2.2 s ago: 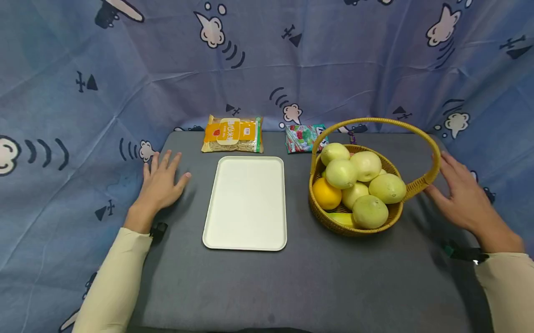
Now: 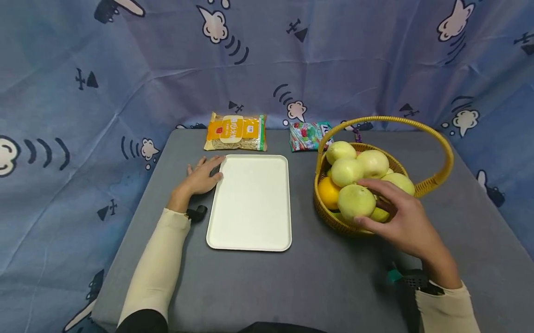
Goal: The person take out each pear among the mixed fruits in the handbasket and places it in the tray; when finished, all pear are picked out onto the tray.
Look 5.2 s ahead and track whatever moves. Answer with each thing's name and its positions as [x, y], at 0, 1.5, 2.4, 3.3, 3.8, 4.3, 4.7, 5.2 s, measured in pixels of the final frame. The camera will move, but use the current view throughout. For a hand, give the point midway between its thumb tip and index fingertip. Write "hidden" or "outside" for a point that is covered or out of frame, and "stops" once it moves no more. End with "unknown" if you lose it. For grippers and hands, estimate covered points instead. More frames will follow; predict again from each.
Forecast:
pale green pear: [355, 203] [241, 151] [232, 160] stops
right hand: [363, 200] [250, 149] [241, 156] [275, 184] [366, 192] [362, 181] [355, 176] [346, 172]

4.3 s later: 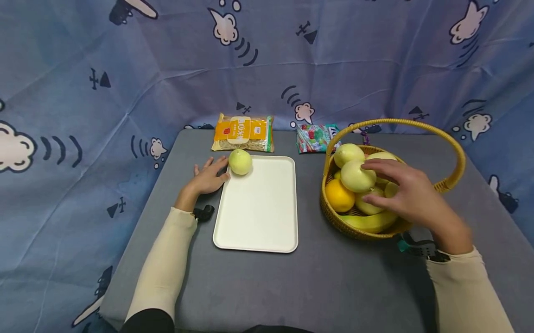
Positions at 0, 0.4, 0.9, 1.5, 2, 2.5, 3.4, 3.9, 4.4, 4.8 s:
pale green pear: [358, 176] [354, 175] [348, 172] [343, 173] [301, 156] [273, 152] [267, 158] stops
right hand: [370, 185] [363, 179] [354, 175] [353, 171] [312, 153] [281, 148] [276, 151] [275, 154] [276, 164] [324, 180]

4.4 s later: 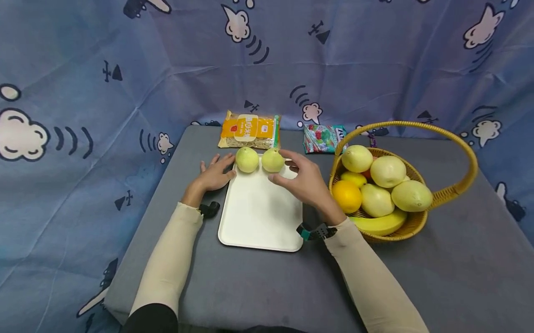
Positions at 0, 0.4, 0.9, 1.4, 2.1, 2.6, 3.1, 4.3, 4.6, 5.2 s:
pale green pear: [412, 196] [412, 196] [412, 196] [408, 197] [404, 207] [406, 211] [398, 202] [264, 176] [252, 177] [244, 182]
right hand: [285, 164] [334, 181] [408, 195] [411, 198] [404, 200] [408, 207] [401, 200] [271, 174] [259, 176] [251, 179]

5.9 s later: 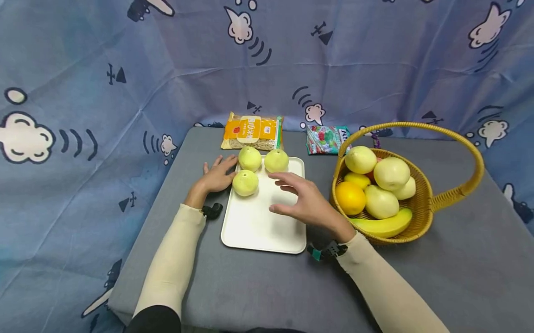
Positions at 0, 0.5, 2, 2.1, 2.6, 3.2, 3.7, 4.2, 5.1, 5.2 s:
pale green pear: [381, 202] hidden [379, 200] [379, 199] [380, 200] [383, 202] [385, 194] [348, 175] [286, 170] [283, 171]
right hand: [279, 192] [354, 200] [386, 199] [386, 198] [386, 198] [389, 199] [389, 190] [356, 173] [294, 169] [292, 170]

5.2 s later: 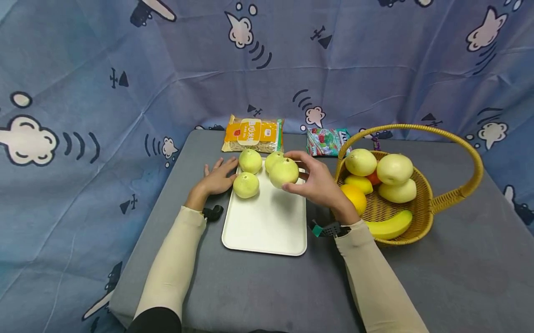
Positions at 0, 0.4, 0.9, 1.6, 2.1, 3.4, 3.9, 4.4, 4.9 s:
pale green pear: [284, 173] [278, 179] [275, 185] stops
pale green pear: [395, 169] [395, 169] [395, 169] [395, 169] [395, 169] [394, 169] [396, 171] [402, 184] [374, 185]
right hand: [293, 172] [286, 177] [283, 182] [293, 182] [364, 185] [412, 161] [410, 163] [412, 178] [380, 182]

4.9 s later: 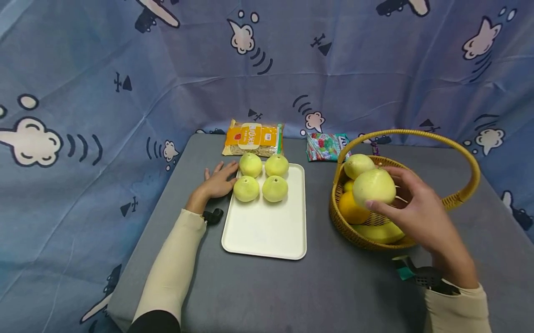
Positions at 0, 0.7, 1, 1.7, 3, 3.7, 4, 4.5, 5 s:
pale green pear: [374, 189] [294, 198] [272, 202] [244, 212] stops
right hand: [380, 186] [301, 197] [279, 202] [250, 212] [345, 191] [391, 193] [392, 195] [392, 195] [393, 189]

